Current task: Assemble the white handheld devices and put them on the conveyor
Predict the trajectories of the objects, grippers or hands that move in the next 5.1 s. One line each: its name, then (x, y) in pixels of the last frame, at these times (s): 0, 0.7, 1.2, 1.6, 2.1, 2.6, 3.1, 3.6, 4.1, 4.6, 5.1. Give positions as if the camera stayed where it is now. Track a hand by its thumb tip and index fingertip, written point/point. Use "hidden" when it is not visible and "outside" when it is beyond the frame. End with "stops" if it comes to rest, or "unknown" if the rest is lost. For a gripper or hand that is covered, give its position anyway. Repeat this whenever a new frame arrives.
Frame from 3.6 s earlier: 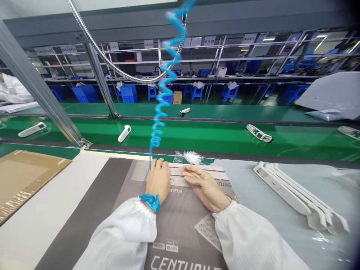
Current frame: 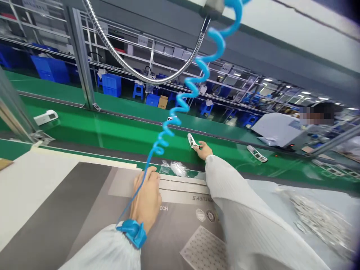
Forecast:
white handheld device body: (193, 142) (179, 189) (153, 164) (162, 165) (156, 162) (145, 161) (148, 164) (153, 165) (155, 164) (158, 159) (172, 184)
white plastic cover shell: hidden hidden hidden hidden hidden hidden (231, 188) (241, 205) (227, 214) (166, 192) (172, 198)
left hand: (155, 178)/(160, 179) (172, 184)/(175, 189) (146, 166)/(145, 165) (154, 169)/(155, 168) (150, 171)/(149, 164) (149, 164)/(145, 160) (153, 165)/(152, 163) (156, 166)/(156, 165) (154, 162)/(157, 165) (160, 168)/(158, 160) (169, 194)/(171, 183)
right hand: (191, 146)/(193, 142) (192, 178)/(189, 175) (180, 166)/(180, 170) (174, 162)/(175, 162) (172, 160)/(169, 165) (209, 170)/(210, 169) (230, 191)/(233, 192) (230, 196)/(237, 198) (234, 224)/(232, 215) (173, 202)/(173, 189) (179, 197)/(183, 179)

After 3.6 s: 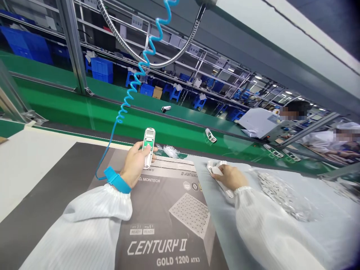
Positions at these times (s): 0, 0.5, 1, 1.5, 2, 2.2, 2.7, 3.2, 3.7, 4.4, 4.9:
white handheld device body: (148, 146) (150, 144) (152, 141) (163, 164) (178, 168) (178, 169) (167, 164) (125, 121) (110, 117) stops
white handheld device body: (210, 135) (210, 135) (210, 135) (210, 135) (210, 135) (210, 135) (210, 135) (210, 135) (210, 135) (181, 150) (163, 159)
white plastic cover shell: (220, 180) (209, 186) (160, 168) (164, 173) hidden hidden hidden hidden hidden hidden hidden
left hand: (152, 145)/(152, 144) (150, 141)/(153, 144) (155, 147)/(153, 141) (162, 169)/(165, 161) (181, 177)/(178, 167) (179, 176)/(170, 170) (178, 170)/(175, 158) (134, 122)/(129, 119) (149, 160)/(149, 156) unknown
right hand: (213, 174)/(218, 175) (213, 193)/(213, 187) (165, 176)/(165, 166) (171, 173)/(174, 158) (195, 154)/(184, 159) (194, 154)/(184, 162) (182, 155)/(171, 159) (180, 156)/(175, 156) (183, 151)/(182, 149) unknown

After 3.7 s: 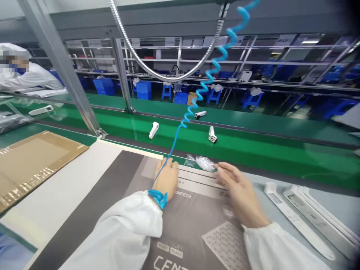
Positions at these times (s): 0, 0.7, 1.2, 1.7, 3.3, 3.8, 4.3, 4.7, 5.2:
white handheld device body: (213, 134) (207, 152) (201, 169) (189, 163) hidden (214, 175) (227, 190) (219, 180) (213, 179)
white plastic cover shell: (298, 221) (298, 221) (298, 221) (298, 221) hidden (207, 181) hidden hidden hidden

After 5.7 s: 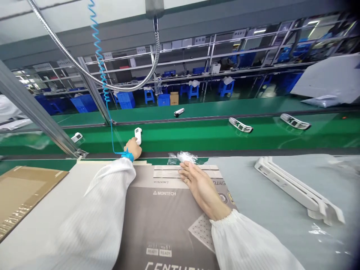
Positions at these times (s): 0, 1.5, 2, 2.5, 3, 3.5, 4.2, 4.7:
white handheld device body: (138, 137) (55, 144) stops
white handheld device body: (241, 125) (241, 125) (241, 125) (241, 125) (241, 125) (241, 125) (181, 132) (174, 165)
left hand: (144, 141)/(140, 138) (156, 173)/(163, 165) (179, 177)/(184, 179) (170, 176)/(177, 176) unknown
right hand: (188, 162)/(184, 162) (176, 179)/(181, 171) (184, 169)/(182, 170) (182, 174)/(178, 171) (173, 180)/(173, 169) (177, 180)/(174, 172) (183, 134)/(182, 131) (178, 160)/(176, 156)

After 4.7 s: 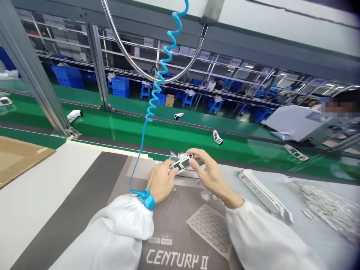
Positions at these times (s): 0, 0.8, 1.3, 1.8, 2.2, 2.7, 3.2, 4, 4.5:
white handheld device body: (181, 163) (162, 152) (165, 155) (166, 155) (185, 159) (216, 178) (216, 166) (149, 118) (104, 120)
white plastic cover shell: hidden hidden (247, 185) (246, 188) (179, 169) hidden hidden hidden hidden
left hand: (176, 168)/(178, 167) (158, 157)/(158, 159) (162, 157)/(161, 159) (172, 161)/(170, 160) (177, 169)/(177, 159) (197, 191)/(190, 176) (190, 172)/(187, 162) (153, 128)/(149, 125) unknown
right hand: (190, 158)/(186, 154) (192, 157)/(192, 157) (251, 190)/(252, 197) (236, 181)/(237, 183) (185, 160)/(179, 161) (206, 163)/(202, 169) (191, 163)/(184, 164) (186, 161)/(183, 160) (199, 157)/(187, 159)

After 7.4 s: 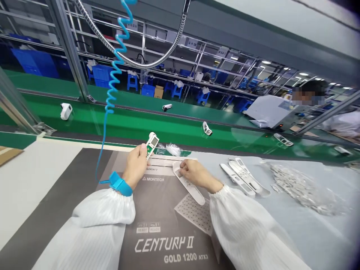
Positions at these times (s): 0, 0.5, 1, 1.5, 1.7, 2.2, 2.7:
white handheld device body: (151, 146) (163, 149) (177, 155) (190, 169) (184, 160) (176, 158) (146, 119)
white plastic cover shell: (189, 184) (165, 165) (173, 162) hidden hidden hidden hidden
left hand: (147, 145)/(151, 151) (160, 156)/(159, 150) (173, 163)/(168, 158) (184, 179)/(176, 169) (178, 170)/(169, 163) (176, 166)/(174, 154) (135, 125)/(131, 127)
right hand: (182, 169)/(181, 170) (177, 155)/(175, 158) (180, 155)/(175, 149) (196, 149)/(185, 159) (192, 147)/(180, 155) (180, 150)/(170, 155) (177, 153)/(174, 155)

